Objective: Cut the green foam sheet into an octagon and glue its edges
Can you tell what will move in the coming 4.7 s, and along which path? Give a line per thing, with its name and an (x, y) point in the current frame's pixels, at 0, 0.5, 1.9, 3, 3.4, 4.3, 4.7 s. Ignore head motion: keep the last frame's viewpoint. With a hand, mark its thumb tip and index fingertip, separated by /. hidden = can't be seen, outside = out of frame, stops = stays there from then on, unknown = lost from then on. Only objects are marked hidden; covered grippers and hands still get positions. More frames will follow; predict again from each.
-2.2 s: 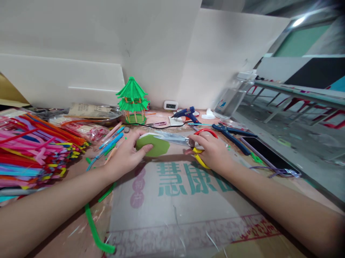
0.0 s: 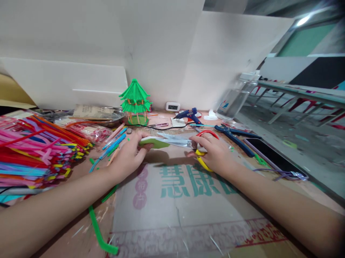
left hand: (147, 146)/(150, 140) (151, 145)/(152, 140) (150, 143)/(152, 142) (151, 145)/(154, 142) (151, 146)/(154, 142) (151, 142)/(150, 138) (154, 144)/(151, 138)
right hand: (187, 153)/(190, 142) (189, 151)/(191, 141) (193, 148)/(192, 142) stops

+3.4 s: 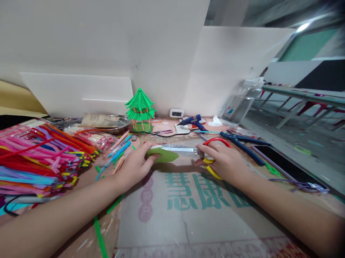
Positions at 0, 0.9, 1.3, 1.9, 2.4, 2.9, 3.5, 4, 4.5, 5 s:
green foam octagon with white backing: (162, 155) (160, 151) (160, 151) (159, 150) (159, 149) (162, 150) (177, 170) (177, 172) (176, 174) (166, 153)
large scissors with red and yellow handles: (198, 152) (199, 149) (202, 148) (201, 149) (199, 151) (204, 143) (202, 164) (202, 165) (200, 169) (216, 148)
left hand: (156, 154)/(159, 150) (156, 150)/(154, 146) (159, 152)/(155, 145) (157, 153)/(154, 150) (159, 152)/(159, 144) (159, 152)/(158, 144) (170, 163)/(170, 148) (167, 162)/(169, 156) (170, 160)/(170, 163) (160, 155)/(159, 152)
right hand: (196, 158)/(198, 150) (195, 157)/(197, 149) (196, 156)/(197, 143) (196, 158)/(199, 148) (195, 159)/(198, 150) (198, 150)/(202, 140) (190, 172)/(188, 159) (189, 172)/(188, 159) (187, 176)/(185, 160) (200, 155)/(203, 146)

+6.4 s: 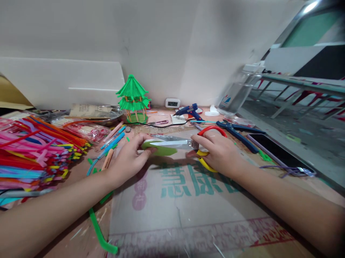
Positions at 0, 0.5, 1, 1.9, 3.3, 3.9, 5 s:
green foam octagon with white backing: (160, 148) (159, 149) (159, 148) (167, 161) (164, 168) (160, 167) (155, 144)
large scissors with red and yellow handles: (192, 144) (192, 144) (193, 143) (194, 154) (191, 167) (191, 164) (200, 139)
left hand: (152, 148)/(153, 145) (153, 147)/(153, 144) (153, 147)/(153, 144) (166, 152)/(167, 151) (163, 154)/(166, 160) (161, 149)/(160, 152) (157, 144)/(154, 141)
right hand: (190, 152)/(192, 139) (189, 152)/(191, 140) (191, 150)/(191, 139) (182, 162)/(181, 150) (181, 171)/(177, 157) (180, 170)/(177, 155) (191, 148)/(194, 137)

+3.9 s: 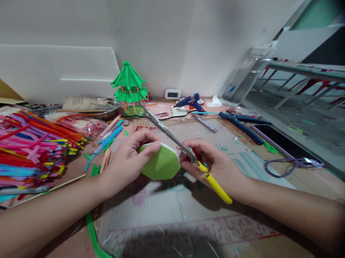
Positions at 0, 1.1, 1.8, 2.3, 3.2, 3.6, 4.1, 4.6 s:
green foam octagon with white backing: (160, 161) (155, 137) (154, 141) (156, 142) (157, 143) (156, 143) (155, 138) (156, 138)
large scissors with red and yellow handles: (194, 158) (203, 131) (196, 139) (196, 139) (195, 139) (195, 139) (199, 126) (196, 131)
left hand: (161, 142)/(160, 146) (157, 137)/(154, 134) (157, 143)/(156, 142) (153, 145)/(157, 143) (154, 145)/(159, 141) (155, 144)/(161, 138) (157, 136)/(154, 128) (159, 136)/(156, 129)
right hand: (182, 164)/(178, 149) (193, 141)/(196, 129) (193, 146)/(195, 135) (193, 147)/(195, 135) (193, 147)/(196, 133) (194, 147)/(196, 133) (195, 136)/(195, 123) (185, 129)/(177, 123)

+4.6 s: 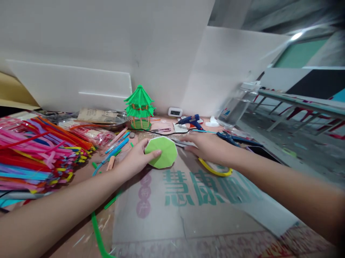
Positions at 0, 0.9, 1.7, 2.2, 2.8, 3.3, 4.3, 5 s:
green foam octagon with white backing: (161, 152) (162, 153) (166, 158) (167, 160) (166, 159) (166, 158) (165, 157) (164, 161)
large scissors with red and yellow handles: (197, 149) (205, 149) stops
small pink thread snips: (164, 130) (184, 128) (184, 154) (182, 156) (182, 157) (184, 155) (184, 154) (186, 145)
left hand: (165, 151)/(161, 144) (163, 151)/(159, 145) (161, 158)/(161, 156) (162, 162)/(164, 159) (161, 161)/(164, 158) (159, 160)/(162, 156) (158, 160)/(160, 156) (167, 157)/(166, 152)
right hand: (187, 145)/(180, 140) (191, 128)/(184, 132) (186, 158)/(180, 148) (184, 160)/(178, 150) (184, 159)/(178, 152) (184, 158)/(178, 149) (184, 158)/(179, 150) (188, 149)/(183, 143)

